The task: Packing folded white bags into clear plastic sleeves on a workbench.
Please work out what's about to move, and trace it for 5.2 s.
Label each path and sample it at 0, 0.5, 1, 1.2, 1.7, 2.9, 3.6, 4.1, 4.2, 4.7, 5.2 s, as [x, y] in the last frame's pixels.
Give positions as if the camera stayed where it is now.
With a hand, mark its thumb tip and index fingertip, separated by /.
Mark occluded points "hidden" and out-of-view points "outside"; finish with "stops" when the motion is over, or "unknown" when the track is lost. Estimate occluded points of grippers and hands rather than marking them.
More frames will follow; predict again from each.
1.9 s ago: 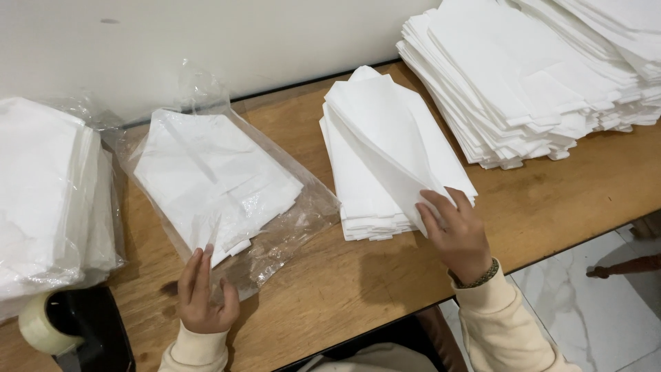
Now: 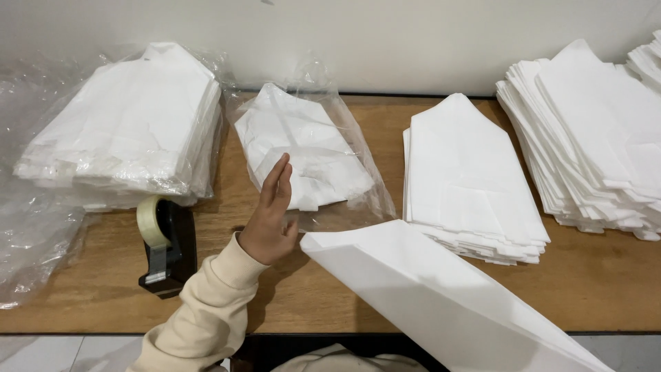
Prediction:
folded white bag: hidden hidden [365, 268] [336, 228] [294, 147] [306, 157] [304, 158] [302, 159] [301, 157] [302, 152] [303, 150]
left hand: [289, 217]/[292, 166] [288, 226]/[303, 167] [291, 220]/[304, 167] [296, 221]/[306, 177] [297, 233]/[291, 214] [289, 224]/[299, 219] [309, 226]/[307, 224] [311, 225]/[307, 220] [309, 225]/[307, 219] [313, 229]/[307, 229] [315, 226]/[312, 224]

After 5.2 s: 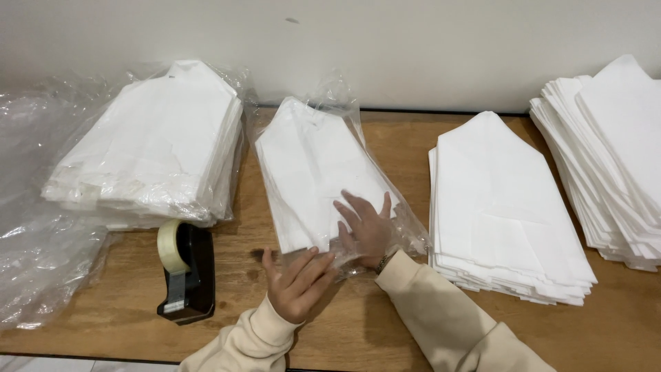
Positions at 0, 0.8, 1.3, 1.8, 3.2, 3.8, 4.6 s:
clear plastic sleeve: [330, 184] [336, 186] [345, 187] [361, 180] [374, 172] [370, 178] [368, 177]
folded white bag: [502, 202] [502, 202] [502, 202] [502, 202] [553, 198] [491, 206] [525, 192]
left hand: [337, 274]/[334, 272] [313, 259]/[330, 246] [328, 263]/[336, 249] [342, 257]/[342, 245] [350, 240]/[349, 248] [339, 241]/[344, 248] [340, 243]/[339, 252]
right hand: [338, 223]/[335, 205] [357, 240]/[366, 223] [381, 267]/[388, 237] [557, 254]/[568, 245] [639, 272]/[619, 244] [488, 288]/[504, 262] [560, 257]/[561, 240]

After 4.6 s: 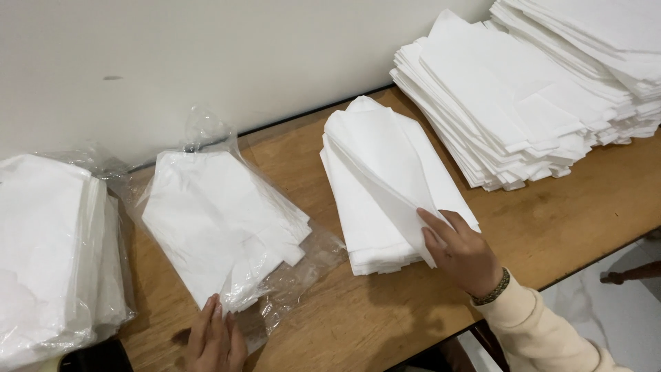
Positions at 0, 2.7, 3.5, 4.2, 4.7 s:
clear plastic sleeve: [232, 229] [201, 258] [187, 247] [192, 244] [197, 234]
folded white bag: [390, 176] [328, 301] [212, 242] [221, 240] [215, 225]
left hand: [226, 311]/[227, 323] [245, 289]/[267, 233] [259, 323]/[268, 271] [267, 318]/[273, 299] [272, 322]/[279, 289]
right hand: [429, 230]/[423, 215] outside/[406, 359] [257, 305]/[246, 282] [266, 301]/[271, 286] [253, 279]/[254, 259]

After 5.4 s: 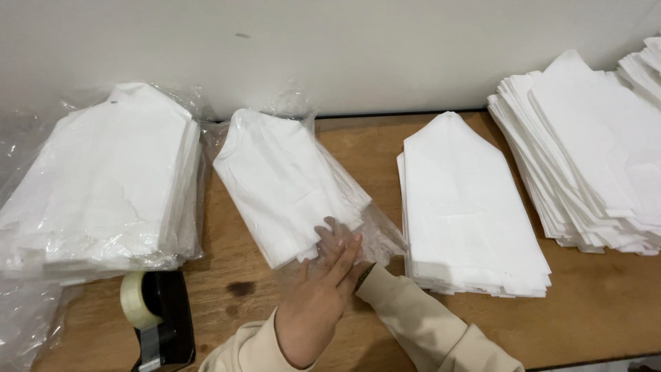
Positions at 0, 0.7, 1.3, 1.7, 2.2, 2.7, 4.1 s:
clear plastic sleeve: [297, 191] [307, 195] [319, 196] [323, 195] [322, 196] stops
folded white bag: [465, 198] [465, 198] [465, 198] [465, 198] [473, 197] [488, 208] [433, 222]
left hand: [326, 299]/[365, 259] [312, 324]/[352, 258] [324, 295]/[350, 255] [314, 282]/[350, 255] [318, 286]/[351, 252] [311, 281]/[350, 255] [315, 294]/[348, 254]
right hand: [341, 223]/[324, 219] [412, 303]/[403, 278] [533, 257]/[549, 259] [516, 261]/[545, 262] [509, 256]/[545, 272] [556, 281]/[558, 278] [475, 290]/[481, 280]

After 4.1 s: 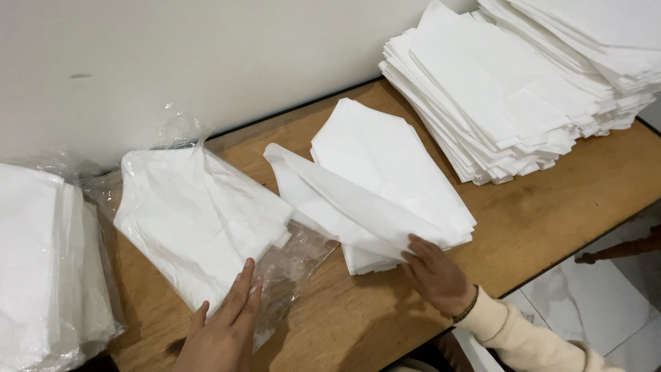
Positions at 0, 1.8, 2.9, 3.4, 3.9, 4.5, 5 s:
clear plastic sleeve: [210, 229] [193, 259] [187, 247] [179, 253] [175, 255] [175, 251] [174, 242]
folded white bag: [351, 210] [440, 282] [200, 245] [207, 243] [201, 241] [192, 231] [189, 222]
left hand: [240, 334]/[261, 279] [260, 336]/[257, 243] [259, 333]/[262, 277] [235, 350]/[251, 296] [230, 339]/[254, 300] [261, 326]/[263, 296] [268, 313]/[264, 283]
right hand: [403, 263]/[405, 253] [569, 269]/[563, 273] [265, 298]/[263, 270] [286, 267]/[295, 228] [287, 316]/[265, 291] [270, 266]/[248, 257] [250, 266]/[245, 255]

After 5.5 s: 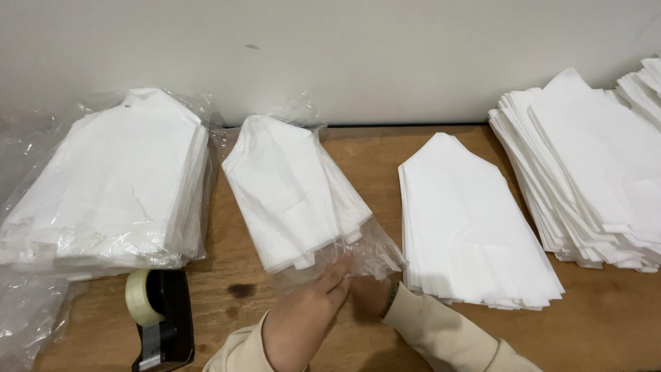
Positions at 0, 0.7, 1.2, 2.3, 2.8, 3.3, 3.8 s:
clear plastic sleeve: [302, 202] [307, 202] [312, 204] [320, 203] [318, 205] stops
folded white bag: [470, 217] [470, 217] [470, 217] [470, 217] [476, 219] [486, 230] [493, 231]
left hand: [329, 301]/[349, 277] [316, 319]/[350, 274] [317, 314]/[348, 271] [307, 285]/[346, 265] [302, 289]/[342, 264] [298, 293]/[339, 265] [293, 295]/[337, 267]
right hand: [346, 290]/[341, 292] [495, 244]/[495, 229] [524, 257]/[543, 255] [512, 257]/[532, 268] [545, 253]/[547, 262] [561, 274]/[559, 289] [541, 295]/[559, 265]

